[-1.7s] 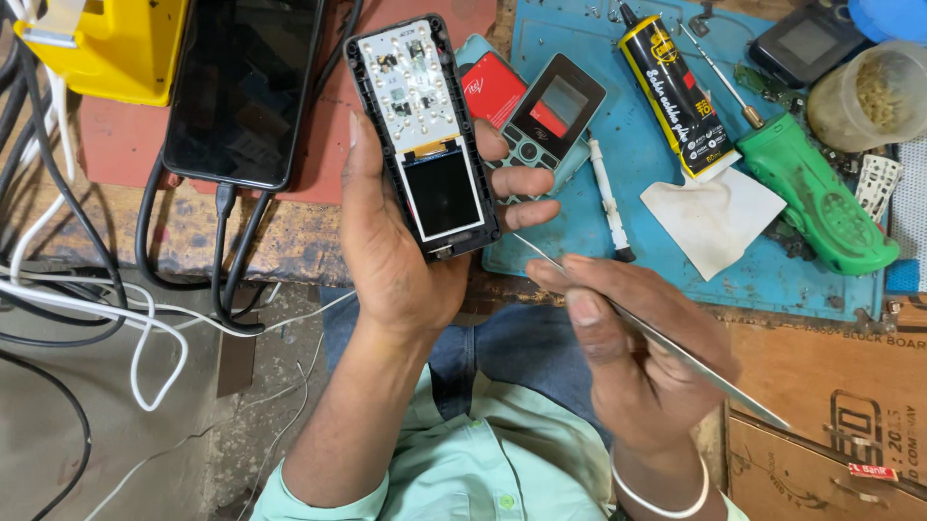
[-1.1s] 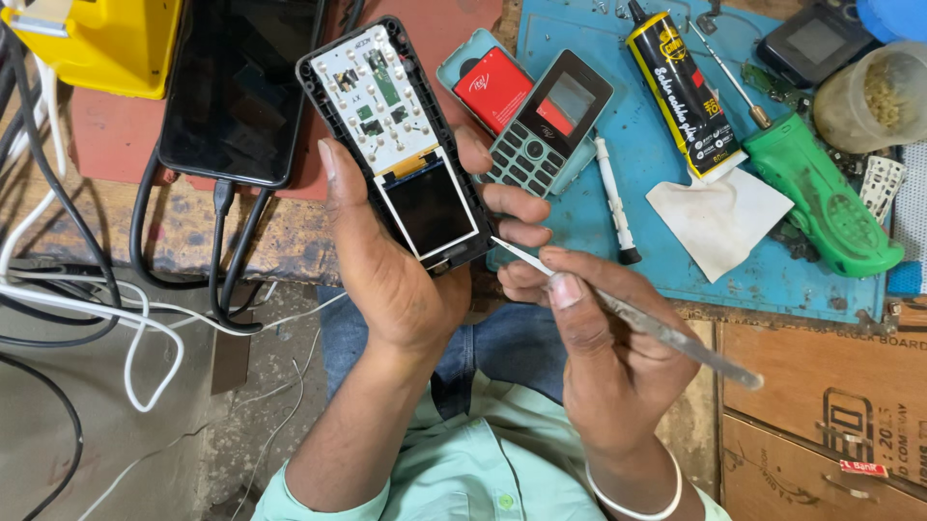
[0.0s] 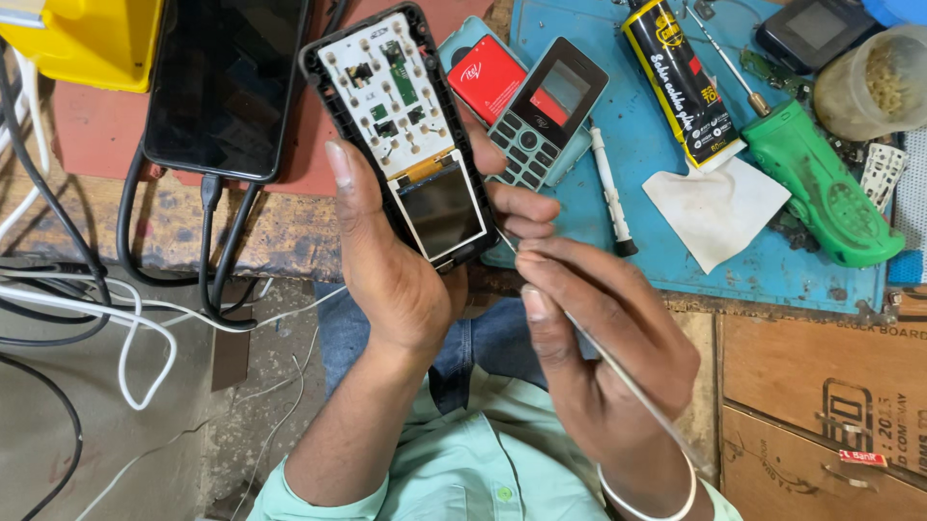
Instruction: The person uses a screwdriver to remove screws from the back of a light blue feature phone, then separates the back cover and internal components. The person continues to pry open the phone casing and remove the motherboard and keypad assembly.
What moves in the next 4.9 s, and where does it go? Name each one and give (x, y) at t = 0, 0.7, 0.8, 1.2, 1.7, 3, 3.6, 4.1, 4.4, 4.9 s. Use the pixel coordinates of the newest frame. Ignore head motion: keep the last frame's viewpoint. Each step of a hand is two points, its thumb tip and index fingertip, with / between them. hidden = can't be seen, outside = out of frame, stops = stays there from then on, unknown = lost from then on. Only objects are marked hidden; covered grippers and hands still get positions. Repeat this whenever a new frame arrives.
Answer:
metal tweezers: (601, 352) (595, 252) (594, 253) (688, 314) (729, 335) (648, 426) (699, 322) (673, 297) (676, 310) (701, 337)
black plastic phone frame: (400, 137) (432, 141) (428, 139) (454, 198) (569, 342) (508, 337) (510, 352) (516, 347) (516, 353) (520, 346)
phone circuit board with screen and white keypad sheet: (408, 145) (430, 141) (427, 138) (440, 193) (578, 352) (517, 356) (507, 368) (516, 363) (517, 369) (531, 375)
left hand: (314, 163)/(466, 145) (347, 125)/(474, 149) (343, 126)/(470, 144) (492, 268)/(397, 129) (397, 267)/(572, 202) (445, 319)/(524, 229) (442, 265)/(562, 246) (450, 252)/(558, 259) (445, 260)/(559, 283) (499, 349)/(565, 284)
right hand: (538, 294)/(540, 257) (587, 248)/(550, 233) (585, 254)/(551, 238) (692, 329)/(657, 292) (694, 331)/(648, 294) (593, 371)/(604, 343) (621, 323)/(609, 302) (618, 309)/(598, 300) (629, 331)/(605, 314) (637, 339)/(625, 327)

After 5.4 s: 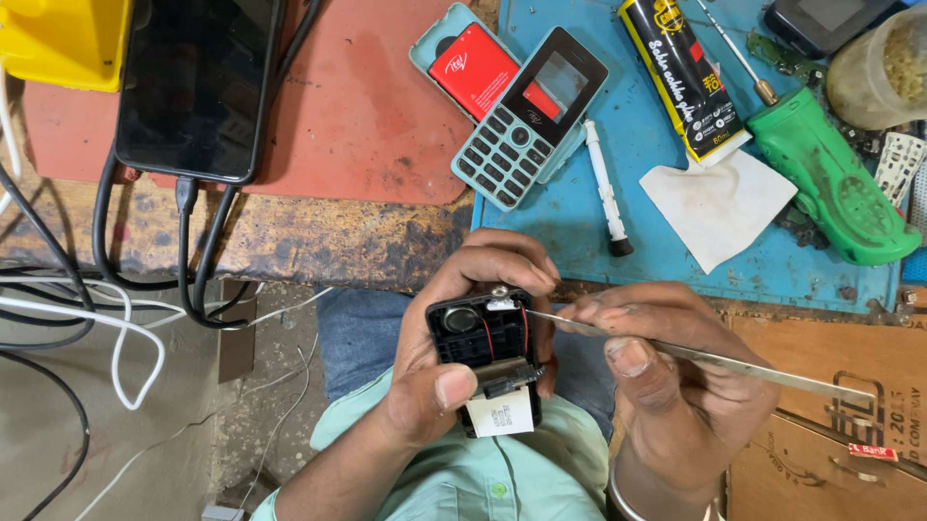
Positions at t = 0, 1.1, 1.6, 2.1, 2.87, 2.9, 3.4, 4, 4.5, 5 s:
metal tweezers: (695, 356) (604, 431) (652, 377) (705, 338) (679, 335) (677, 330) (791, 388) (768, 293) (744, 219) (839, 298)
black plastic phone frame: (485, 357) (431, 318) (459, 309) (550, 326) (533, 330) (528, 325) (537, 326) (543, 347) (569, 360) (570, 344)
phone circuit board with screen and white keypad sheet: (500, 388) (446, 329) (470, 316) (550, 329) (533, 331) (528, 328) (540, 332) (543, 355) (569, 373) (564, 355)
left hand: (457, 379)/(534, 280) (272, 335)/(391, 247) (289, 396)/(328, 275) (520, 291)/(534, 287) (496, 287)/(516, 288) (489, 286)/(514, 283) (506, 296)/(513, 290) (523, 333)/(522, 324) (543, 345)/(553, 343) (532, 337)/(529, 339)
right hand: (632, 346)/(618, 328) (560, 501)/(576, 359) (591, 355)/(585, 272) (655, 323)/(641, 272) (620, 309)/(637, 256) (616, 312)/(640, 252) (669, 330)/(694, 310) (687, 301)/(715, 272) (701, 279)/(684, 247) (810, 303)/(803, 277)

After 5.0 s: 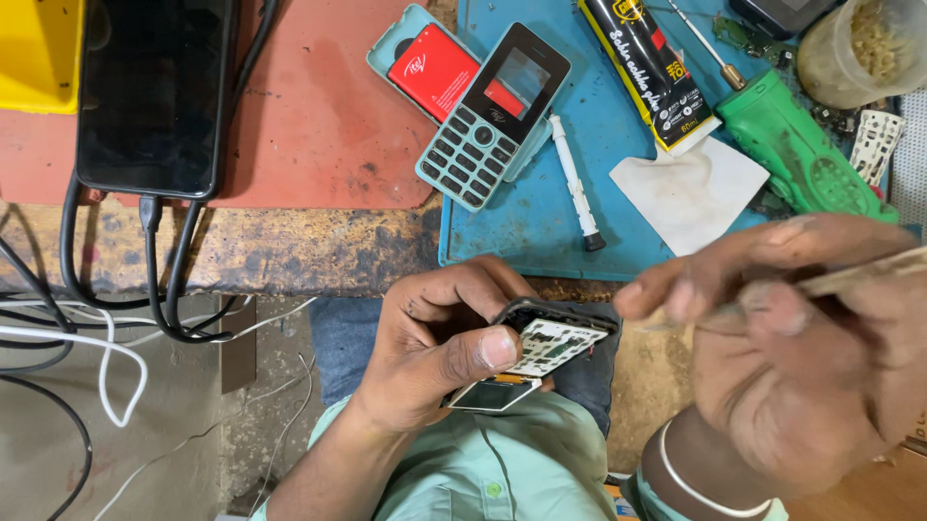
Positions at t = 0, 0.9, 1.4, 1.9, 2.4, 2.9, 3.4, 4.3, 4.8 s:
metal tweezers: (804, 288) (761, 298) (745, 283) (769, 283) (813, 305) (845, 321) (813, 426) (722, 487) (712, 496)
black plastic phone frame: (539, 347) (511, 348) (514, 343) (422, 317) (416, 332) (446, 350) (493, 364) (501, 338) (496, 336)
phone circuit board with screen and white keypad sheet: (533, 359) (526, 345) (533, 339) (551, 338) (580, 305) (607, 291) (592, 346) (556, 346) (551, 348)
left hand: (498, 343)/(500, 344) (564, 382)/(415, 288) (565, 384)/(453, 277) (495, 412)/(382, 270) (423, 356)/(301, 314) (325, 494)/(365, 330) (484, 460)/(491, 335) (503, 353)/(506, 313) (505, 353)/(503, 307)
right hand: (776, 295)/(767, 268) (601, 381)/(665, 334) (607, 376)/(661, 325) (606, 322)/(672, 329) (654, 302)/(740, 316) (683, 285)/(790, 325) (626, 375)/(757, 378) (551, 469)/(568, 446) (544, 475)/(556, 463)

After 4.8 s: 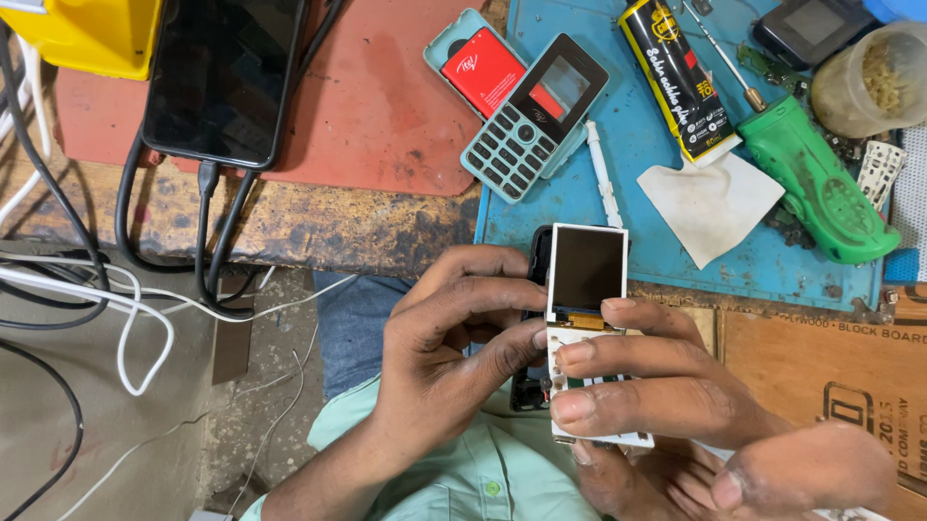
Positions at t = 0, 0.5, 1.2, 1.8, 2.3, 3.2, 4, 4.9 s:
metal tweezers: (746, 466) (822, 411) (649, 381) (601, 270) (573, 352) (469, 387) (504, 345) (576, 267)
black plastic phone frame: (535, 321) (462, 252) (434, 190) (413, 185) (404, 180) (411, 181) (411, 186) (421, 185)
phone circuit board with screen and white keypad sheet: (591, 333) (583, 290) (425, 186) (419, 177) (413, 176) (419, 176) (434, 185) (443, 193)
left hand: (542, 338)/(543, 295) (450, 280)/(445, 254) (403, 216)/(423, 181) (404, 207)/(416, 161) (402, 206)/(412, 162) (409, 207)/(410, 159) (418, 212)/(425, 168) (428, 218)/(431, 177)
right hand: (582, 448)/(596, 435) (630, 327)/(766, 368) (471, 304)/(556, 320) (442, 272)/(528, 278) (435, 273)/(518, 319) (423, 273)/(470, 309) (439, 236)/(518, 267) (484, 227)/(538, 235)

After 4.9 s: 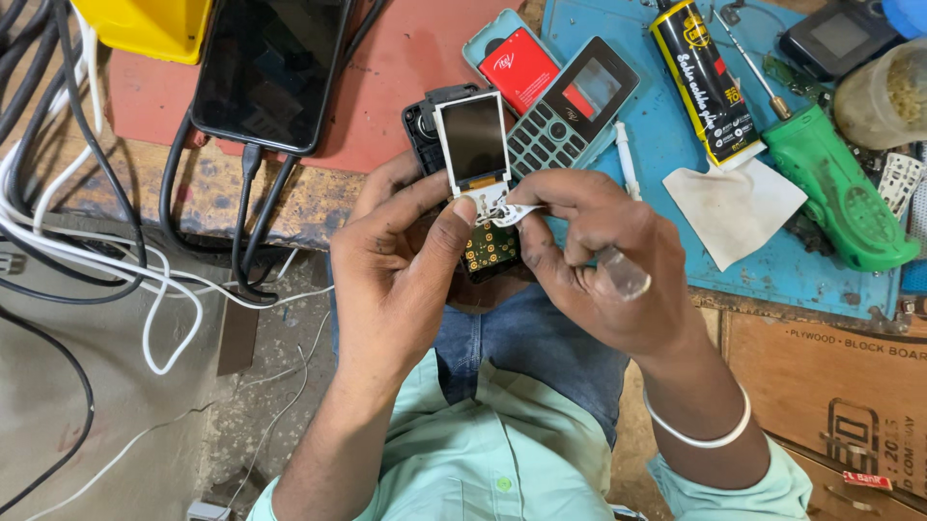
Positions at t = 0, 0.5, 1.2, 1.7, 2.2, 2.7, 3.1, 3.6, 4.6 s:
metal tweezers: (608, 260) (705, 166) (718, 190) (716, 146) (823, 82) (774, 142) (715, 181) (681, 147) (629, 93)
black plastic phone frame: (461, 179) (464, 187) (447, 150) (456, 158) (475, 108) (493, 99) (532, 80) (453, 128) (388, 108)
phone circuit board with screen and white keypad sheet: (481, 188) (485, 190) (459, 181) (484, 207) (528, 174) (482, 210) (486, 174) (520, 235) (483, 241)
left hand: (466, 211)/(468, 173) (463, 216)/(475, 171) (445, 219)/(445, 181) (455, 242)/(442, 160) (452, 153)/(385, 69) (498, 138)/(490, 91) (463, 161)/(489, 52) (458, 179)/(482, 111) (480, 222)/(517, 160)
right hand: (518, 222)/(576, 227) (512, 194)/(604, 188) (491, 230)/(594, 236) (525, 226)/(619, 209) (575, 188)/(693, 169) (521, 224)/(633, 223) (514, 204)/(614, 212) (549, 233)/(515, 177) (508, 170)/(561, 164)

